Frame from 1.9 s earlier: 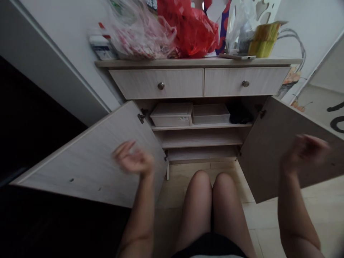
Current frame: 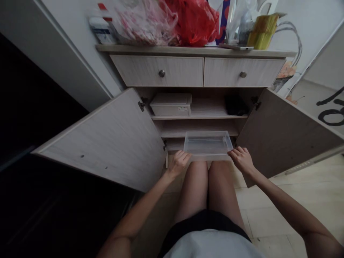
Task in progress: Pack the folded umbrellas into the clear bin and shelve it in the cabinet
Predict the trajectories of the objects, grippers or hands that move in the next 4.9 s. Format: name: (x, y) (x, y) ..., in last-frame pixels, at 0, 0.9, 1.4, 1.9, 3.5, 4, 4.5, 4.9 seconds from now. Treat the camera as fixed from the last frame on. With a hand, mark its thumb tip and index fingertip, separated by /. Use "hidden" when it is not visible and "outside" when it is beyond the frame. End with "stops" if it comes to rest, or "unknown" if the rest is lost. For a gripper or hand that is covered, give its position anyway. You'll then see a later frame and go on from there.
navy blue folded umbrella: hidden hidden (231, 103) (230, 107) (208, 142) stops
black patterned folded umbrella: hidden hidden hidden hidden (236, 105) (235, 106) (229, 113) (219, 138)
right hand: (230, 154)/(228, 156) (227, 144)/(226, 141) (227, 111)/(231, 109) (234, 110)/(234, 107) (234, 115)/(235, 111) (234, 114)/(238, 110) (239, 116)/(240, 116) (232, 138)/(232, 136)

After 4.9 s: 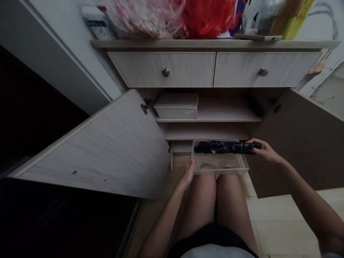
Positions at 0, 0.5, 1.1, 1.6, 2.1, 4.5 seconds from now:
black patterned folded umbrella: (231, 148) (218, 155) stops
dark blue patterned folded umbrella: (255, 106) (255, 106) (255, 106) (253, 107) (251, 112) (220, 166)
left hand: (193, 157)/(196, 156) (194, 157)/(197, 156) (194, 156)/(196, 155) (194, 157)/(197, 157) (194, 156)/(196, 156) (187, 142)/(185, 139)
right hand: (248, 149)/(246, 145) (237, 158)/(233, 153) (245, 125)/(244, 120) (250, 116)/(256, 110) (254, 118)/(257, 116) (240, 154)/(235, 156)

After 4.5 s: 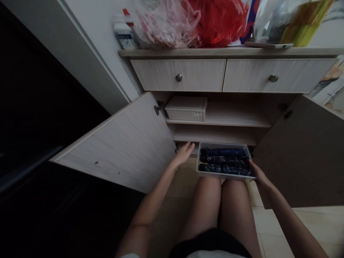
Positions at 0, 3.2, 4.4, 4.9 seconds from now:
clear plastic bin: (225, 161) (245, 140) hidden hidden
white plastic box case: (187, 108) (197, 133) (219, 128) (220, 118)
left hand: (194, 143)/(193, 140) (171, 136)/(175, 134) (193, 134)/(196, 135) (199, 119)/(200, 124)
right hand: (247, 159)/(242, 161) (263, 138)/(258, 141) unknown

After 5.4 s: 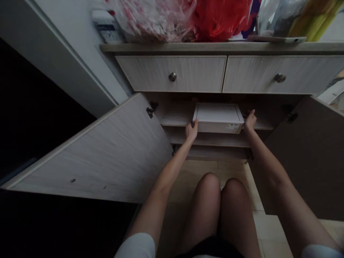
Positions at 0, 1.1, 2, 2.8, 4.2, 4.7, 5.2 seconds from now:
white plastic box case: (218, 118) (217, 112) (216, 108) (216, 106) (219, 109) stops
left cabinet door: (106, 156) (106, 156) (106, 156) (106, 156) (116, 158) (128, 160) (165, 148)
right cabinet door: (311, 156) (311, 156) (311, 156) (311, 156) (311, 156) (304, 157) (293, 159)
left hand: (198, 119)/(197, 123) (203, 116)/(203, 114) (203, 109)/(206, 107) (201, 108)/(205, 103) (55, 198)/(56, 199) (95, 187)/(96, 187) (165, 171)/(166, 167)
right hand: (255, 109)/(244, 110) (232, 116)/(229, 115) (231, 108)/(228, 108) (231, 106)/(229, 105) unknown

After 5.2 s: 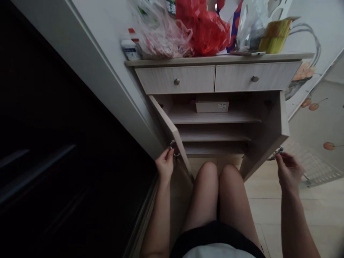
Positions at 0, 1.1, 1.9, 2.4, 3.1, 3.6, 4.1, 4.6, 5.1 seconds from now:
left cabinet door: (171, 136) (184, 126) (183, 123) (183, 122) (183, 123) (183, 123) (183, 123) (183, 123) (182, 129)
right cabinet door: (268, 136) (245, 123) (244, 120) (244, 120) (243, 120) (243, 120) (243, 120) (244, 121) (247, 126)
left hand: (173, 149)/(173, 149) (208, 120)/(208, 125) (210, 113)/(210, 117) (210, 113)/(210, 117) (199, 123)/(199, 115) (200, 139)/(199, 131) (207, 119)/(207, 117) (208, 116)/(208, 115) (203, 128)/(204, 128)
right hand: (276, 154)/(278, 155) (220, 118)/(223, 121) (216, 111)/(219, 114) (216, 111)/(219, 114) (226, 130)/(229, 118) (230, 141)/(231, 128) (220, 116)/(222, 115) (217, 113)/(215, 115) (226, 125)/(224, 127)

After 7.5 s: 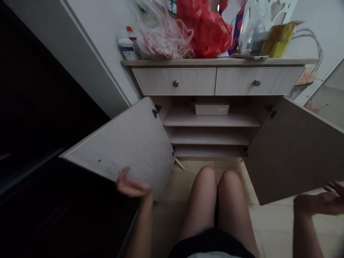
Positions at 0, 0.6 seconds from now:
left hand: (133, 178)/(125, 168) (210, 108)/(209, 103)
right hand: (324, 187)/(329, 179) (235, 115)/(237, 115)

